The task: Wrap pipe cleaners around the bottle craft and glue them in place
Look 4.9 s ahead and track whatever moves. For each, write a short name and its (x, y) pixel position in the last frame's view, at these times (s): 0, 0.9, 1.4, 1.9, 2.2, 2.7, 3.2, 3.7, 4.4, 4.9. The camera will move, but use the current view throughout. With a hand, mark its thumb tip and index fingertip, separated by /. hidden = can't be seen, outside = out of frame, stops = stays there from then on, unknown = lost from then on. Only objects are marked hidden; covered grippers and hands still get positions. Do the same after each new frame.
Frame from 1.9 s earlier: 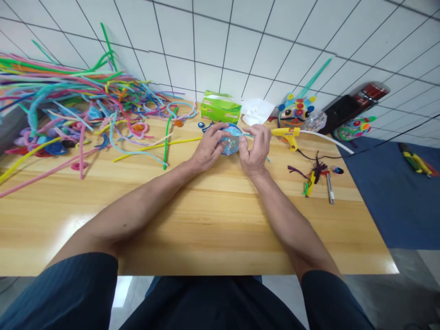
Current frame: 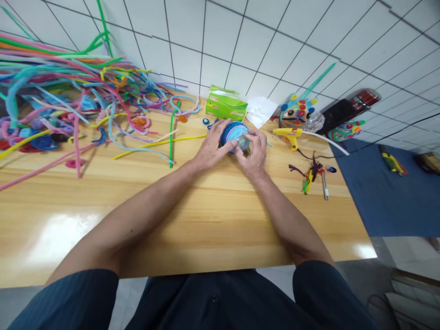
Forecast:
light blue pipe cleaner: (267, 142) (267, 141) (267, 138) hidden hidden hidden (251, 137) (250, 139) (247, 138) (254, 136)
left hand: (235, 142)/(232, 121) (229, 135)/(227, 122) (235, 136)/(232, 121) (236, 141)/(232, 122) (238, 140)/(232, 124) (234, 137)/(229, 119) (236, 137)/(231, 122) (237, 137)/(231, 122) (241, 138)/(236, 123) (241, 138)/(234, 122)
right hand: (237, 146)/(241, 134) (232, 144)/(237, 133) (232, 145)/(236, 134) (236, 148)/(237, 136) (235, 148)/(236, 137) (234, 147)/(243, 131) (245, 138)/(245, 138) (243, 138)/(245, 140) (242, 135)/(246, 140) (247, 135)/(249, 133)

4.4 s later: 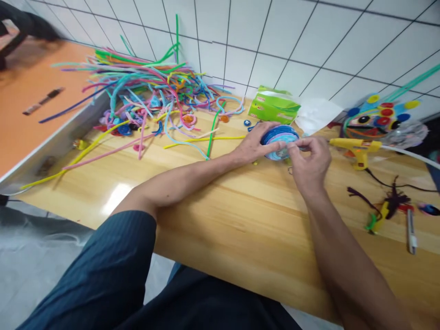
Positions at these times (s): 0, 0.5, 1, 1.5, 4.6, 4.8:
light blue pipe cleaner: (296, 145) (306, 144) (302, 147) (303, 146) (292, 149) (293, 149)
left hand: (287, 145)/(283, 127) (287, 144)/(282, 126) (286, 144)/(280, 127) (285, 145)/(279, 124) (277, 149)/(273, 127) unknown
right hand: (290, 141)/(293, 147) (297, 141)/(299, 140) (291, 143)/(293, 147) (292, 139)/(294, 147) (285, 146)/(291, 151) (285, 147)/(291, 151)

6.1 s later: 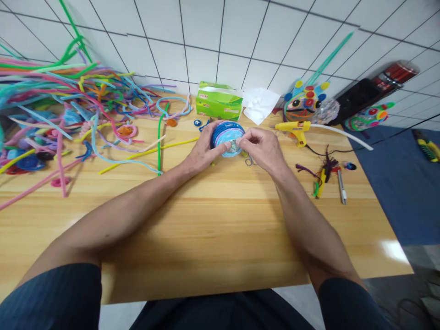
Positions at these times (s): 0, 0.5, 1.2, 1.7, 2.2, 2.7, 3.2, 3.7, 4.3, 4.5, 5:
yellow hot glue gun: (296, 129) (296, 129) (296, 129) (296, 129) (296, 129) (296, 129) (296, 129) (296, 129) (297, 124) (294, 128) (282, 142)
light blue pipe cleaner: (240, 141) (240, 141) (241, 140) (245, 145) (241, 139) (240, 138) (243, 145) (256, 145) (261, 150) (257, 148) (254, 149)
right hand: (236, 140)/(243, 147) (237, 139)/(243, 146) (235, 139)/(241, 144) (229, 144)/(236, 149) (236, 137)/(242, 144) (236, 136)/(243, 144) (236, 146)/(245, 152) (295, 137)/(300, 145) (286, 134)/(287, 134) (279, 137)/(283, 142) (266, 147)/(270, 146)

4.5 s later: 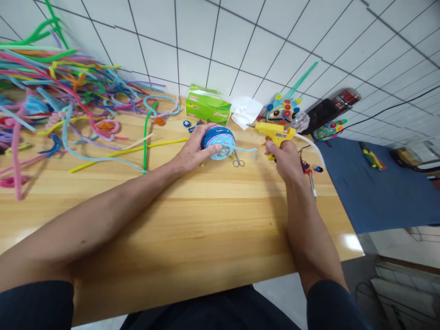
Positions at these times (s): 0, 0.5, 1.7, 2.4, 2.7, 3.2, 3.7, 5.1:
yellow hot glue gun: (276, 134) (266, 145) (259, 147) stops
right hand: (264, 141)/(267, 146) (252, 150)/(256, 150) (253, 154)/(254, 140) (254, 154)/(254, 143) stops

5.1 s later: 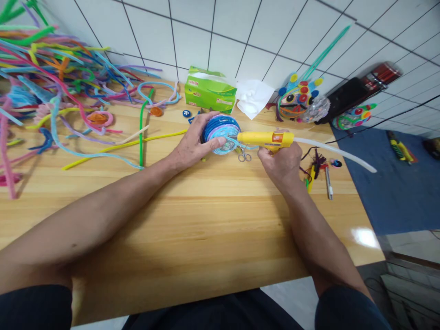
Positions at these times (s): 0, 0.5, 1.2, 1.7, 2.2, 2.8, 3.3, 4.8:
yellow hot glue gun: (268, 139) (284, 123) (279, 124) stops
light blue pipe cleaner: (243, 147) (250, 142) (251, 142) (250, 140) (240, 139) stops
right hand: (262, 148)/(264, 134) (275, 130)/(278, 130) (272, 132)/(277, 127) (261, 141)/(266, 132) (239, 139)/(230, 140) (236, 139)/(229, 141) (236, 141)/(228, 142) (233, 141)/(228, 144)

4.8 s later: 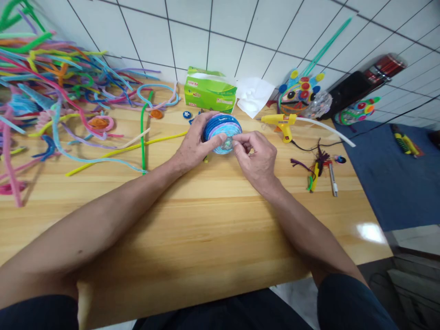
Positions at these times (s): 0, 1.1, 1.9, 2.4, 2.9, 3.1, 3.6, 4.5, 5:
left hand: (224, 139)/(219, 115) (224, 140)/(219, 116) (225, 137)/(219, 115) (225, 138)/(216, 119) (224, 137)/(218, 116) (224, 137)/(218, 116) (224, 139)/(219, 117) (225, 147)/(220, 117) (225, 149)/(223, 116)
right hand: (235, 141)/(230, 144) (234, 142)/(229, 142) (225, 150)/(230, 136) (223, 153)/(229, 135) (224, 153)/(226, 134) (221, 152)/(226, 133) (222, 149)/(227, 133) stops

